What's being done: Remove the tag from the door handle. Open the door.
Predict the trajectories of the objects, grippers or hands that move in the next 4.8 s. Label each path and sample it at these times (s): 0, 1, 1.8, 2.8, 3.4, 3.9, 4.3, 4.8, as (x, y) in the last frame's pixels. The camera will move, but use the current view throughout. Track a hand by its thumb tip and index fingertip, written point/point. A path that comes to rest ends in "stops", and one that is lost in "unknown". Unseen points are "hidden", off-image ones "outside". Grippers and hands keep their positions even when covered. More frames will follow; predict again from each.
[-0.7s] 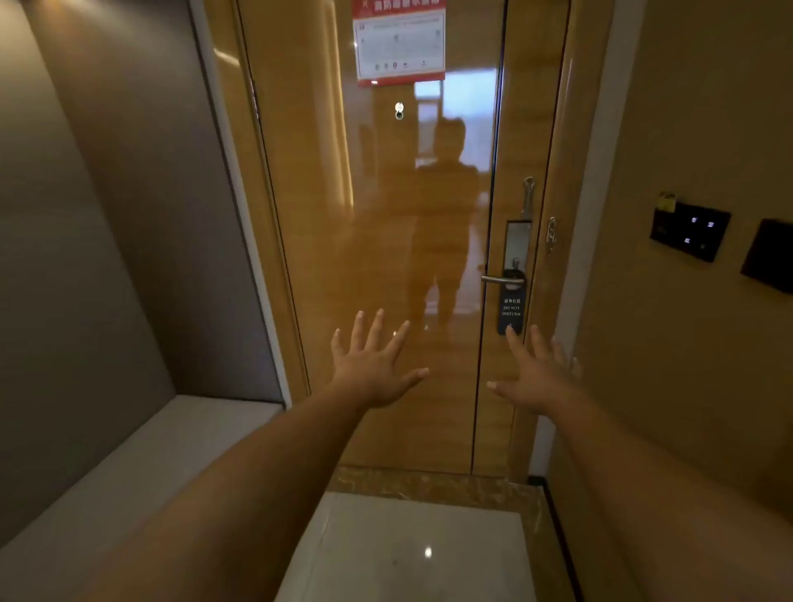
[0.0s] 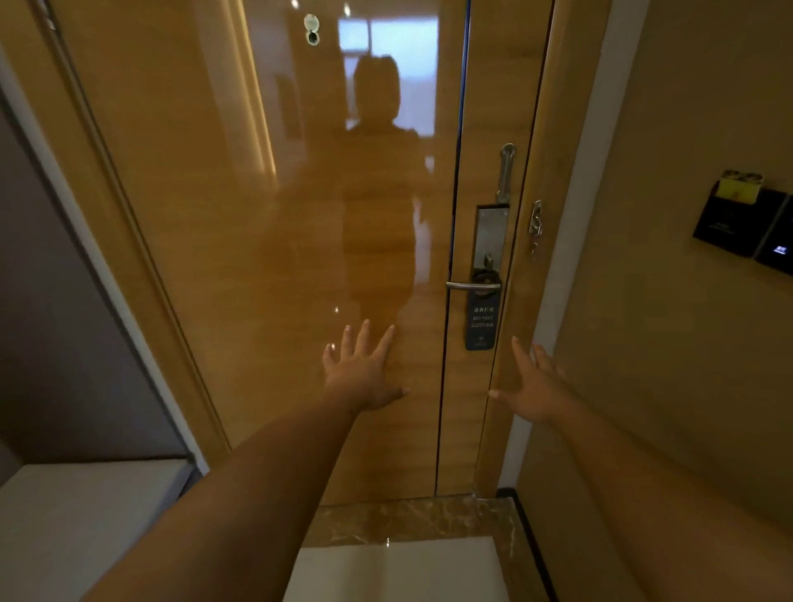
black do-not-disturb tag: (482, 313) (483, 310) (452, 329) (510, 317) (569, 308) (544, 406) (398, 447) (275, 571)
wooden door: (316, 236) (316, 236) (316, 236) (418, 235) (415, 226) (359, 275) (280, 356) (62, 454)
left hand: (410, 384)/(389, 322) (477, 308)/(470, 273) (467, 262)/(457, 238) (494, 285)/(481, 307) (519, 356)/(474, 364) (457, 503)/(417, 467) outside/(310, 539) outside
right hand: (488, 388)/(517, 333) (480, 315)/(486, 306) (448, 316)/(442, 310) (515, 299)/(500, 305) (578, 280)/(558, 297) (537, 350)/(532, 386) (394, 393)/(383, 407) (217, 537)/(229, 581)

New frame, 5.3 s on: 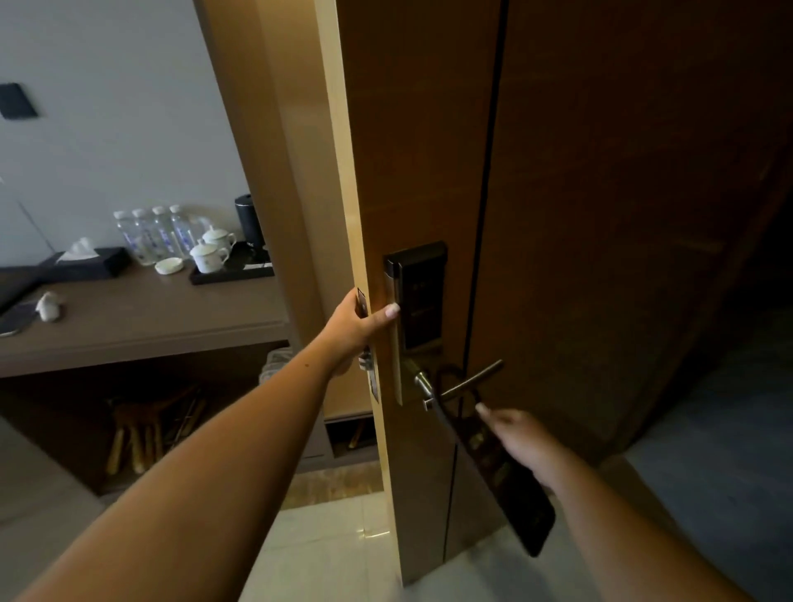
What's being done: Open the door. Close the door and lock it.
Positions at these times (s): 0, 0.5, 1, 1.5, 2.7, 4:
black do-not-disturb tag: (494, 462) (430, 419) (430, 419) (430, 419) hidden hidden
wooden door: (533, 261) (529, 265) (598, 285) outside outside outside
left hand: (407, 308)/(388, 291) (407, 314)/(392, 304) (433, 413)/(469, 347) (624, 583)/(671, 540) outside outside
right hand: (477, 402)/(476, 431) (459, 411)/(471, 394) (608, 346)/(617, 329) outside unknown

